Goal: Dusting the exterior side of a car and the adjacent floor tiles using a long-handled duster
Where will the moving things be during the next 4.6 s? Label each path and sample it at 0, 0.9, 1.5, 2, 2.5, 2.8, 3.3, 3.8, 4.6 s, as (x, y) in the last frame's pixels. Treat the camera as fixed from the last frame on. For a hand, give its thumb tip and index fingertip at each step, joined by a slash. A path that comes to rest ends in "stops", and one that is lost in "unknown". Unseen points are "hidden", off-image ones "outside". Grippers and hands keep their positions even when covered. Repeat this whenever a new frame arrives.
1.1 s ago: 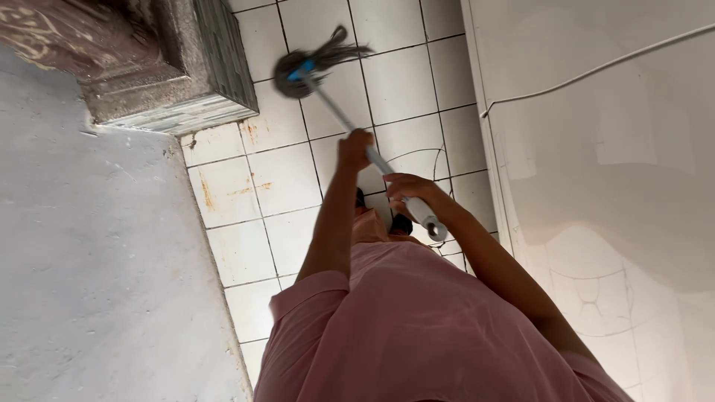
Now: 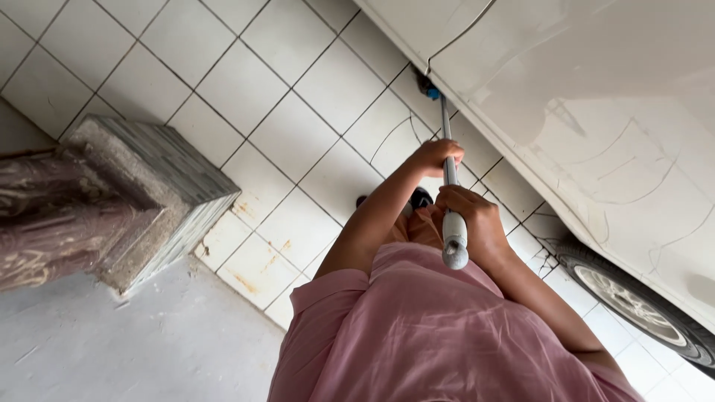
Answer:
long-handled mop with gray strands and blue head: (447, 134) (377, 160) (609, 288) (616, 309) (459, 187) (473, 199) (563, 292) (470, 190) (578, 298)
left hand: (457, 164)/(452, 168) (389, 180)/(386, 180) (563, 297)/(573, 296) (571, 316)/(579, 313) (440, 207)/(440, 203) (450, 218)/(450, 216) (518, 302)/(525, 303) (444, 210)/(450, 205) (530, 302)/(537, 302)
right hand: (436, 208)/(440, 212) (437, 253)/(439, 251) (615, 373)/(617, 382) (628, 391)/(627, 401) (467, 291)/(471, 293) (485, 306)/(488, 309) (550, 376)/(548, 382) (486, 292)/(490, 298) (560, 377)/(562, 383)

